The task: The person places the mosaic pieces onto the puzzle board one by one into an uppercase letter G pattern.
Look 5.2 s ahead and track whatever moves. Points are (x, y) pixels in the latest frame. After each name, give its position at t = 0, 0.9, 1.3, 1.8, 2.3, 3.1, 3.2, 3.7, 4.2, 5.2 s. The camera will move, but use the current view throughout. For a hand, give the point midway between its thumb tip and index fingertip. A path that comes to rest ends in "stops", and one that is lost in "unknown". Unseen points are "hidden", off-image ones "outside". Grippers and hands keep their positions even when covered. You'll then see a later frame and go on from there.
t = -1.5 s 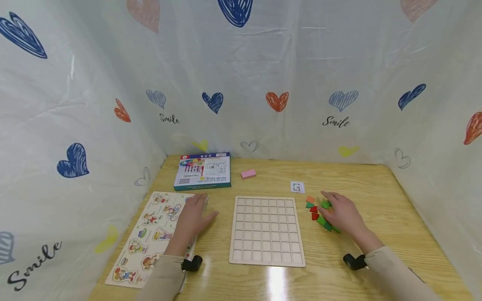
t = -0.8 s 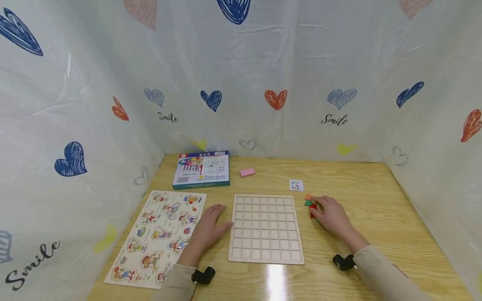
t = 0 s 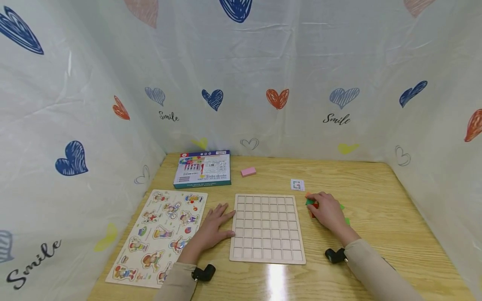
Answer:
dark green quarter-circle tile: (310, 202) (308, 204) (308, 204) (307, 201) (289, 201) (255, 202) (253, 202) (248, 207) stops
right hand: (307, 204) (308, 207) (308, 207) (304, 204) (286, 202) (252, 204) (249, 204) (245, 208) (246, 209) (279, 202)

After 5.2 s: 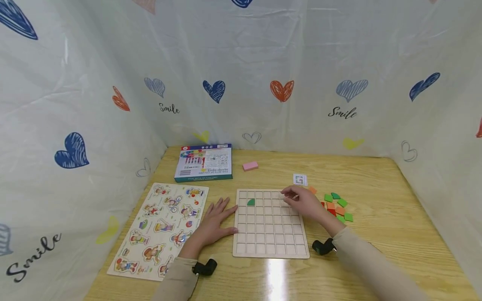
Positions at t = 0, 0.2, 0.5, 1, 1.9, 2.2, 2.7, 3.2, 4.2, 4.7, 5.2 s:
light green square tile: (328, 197) (328, 197) (328, 197) (328, 197) (322, 196) (310, 197) (278, 199) (262, 201) stops
right hand: (282, 198) (297, 196) (321, 196) (328, 199) (323, 196) (310, 195) (277, 198) (260, 200) (255, 204) (259, 203) (279, 201)

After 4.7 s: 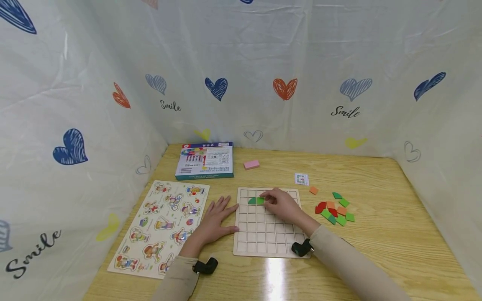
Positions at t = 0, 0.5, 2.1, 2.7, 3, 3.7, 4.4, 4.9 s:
orange square tile: (313, 190) (313, 190) (313, 191) (311, 190) (309, 190) (292, 194) (272, 201) (268, 202)
right hand: (260, 202) (280, 200) (312, 191) (309, 190) (309, 188) (291, 194) (269, 200) (266, 201)

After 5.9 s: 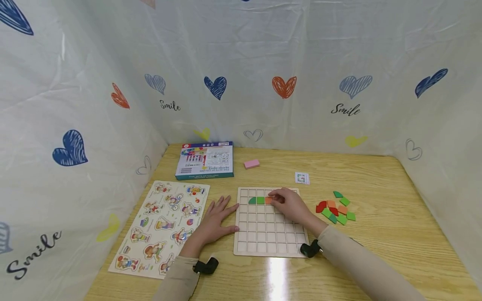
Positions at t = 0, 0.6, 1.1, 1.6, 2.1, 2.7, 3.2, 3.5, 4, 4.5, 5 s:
dark green quarter-circle tile: (337, 194) (337, 194) (337, 194) (337, 193) (333, 193) (314, 193) (291, 197) (282, 199) (276, 200) stops
right hand: (268, 201) (290, 198) (320, 193) (336, 195) (333, 195) (313, 193) (290, 197) (280, 198) (274, 200) stops

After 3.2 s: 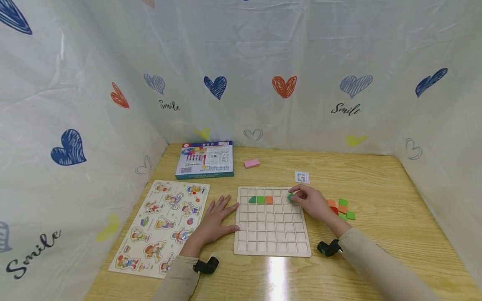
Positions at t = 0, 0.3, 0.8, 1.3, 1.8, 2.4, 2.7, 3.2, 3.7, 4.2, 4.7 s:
dark green quarter-circle tile: (291, 196) (282, 198) (276, 200) stops
light green square tile: (327, 212) (327, 212) (327, 212) (327, 212) (327, 212) (327, 212) (327, 212) (327, 212) (327, 212) (326, 211) (313, 208)
right hand: (290, 197) (280, 198) (274, 200) (274, 201) (275, 201) (294, 202) (310, 201) (324, 204) (326, 215) (325, 213) (313, 207)

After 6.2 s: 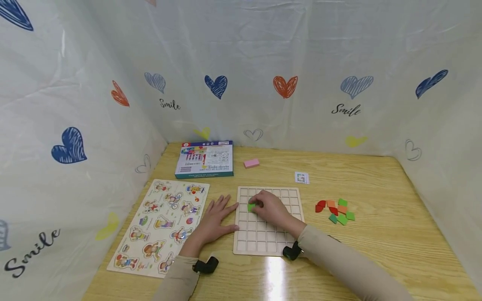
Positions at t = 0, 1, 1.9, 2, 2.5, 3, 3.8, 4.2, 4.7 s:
orange square tile: (331, 203) (331, 203) (332, 204) (332, 204) (333, 204) (327, 200) (264, 211) (251, 215) (252, 216)
right hand: (247, 209) (250, 209) (315, 202) (322, 203) (332, 206) (326, 200) (262, 212) (249, 216) (248, 218)

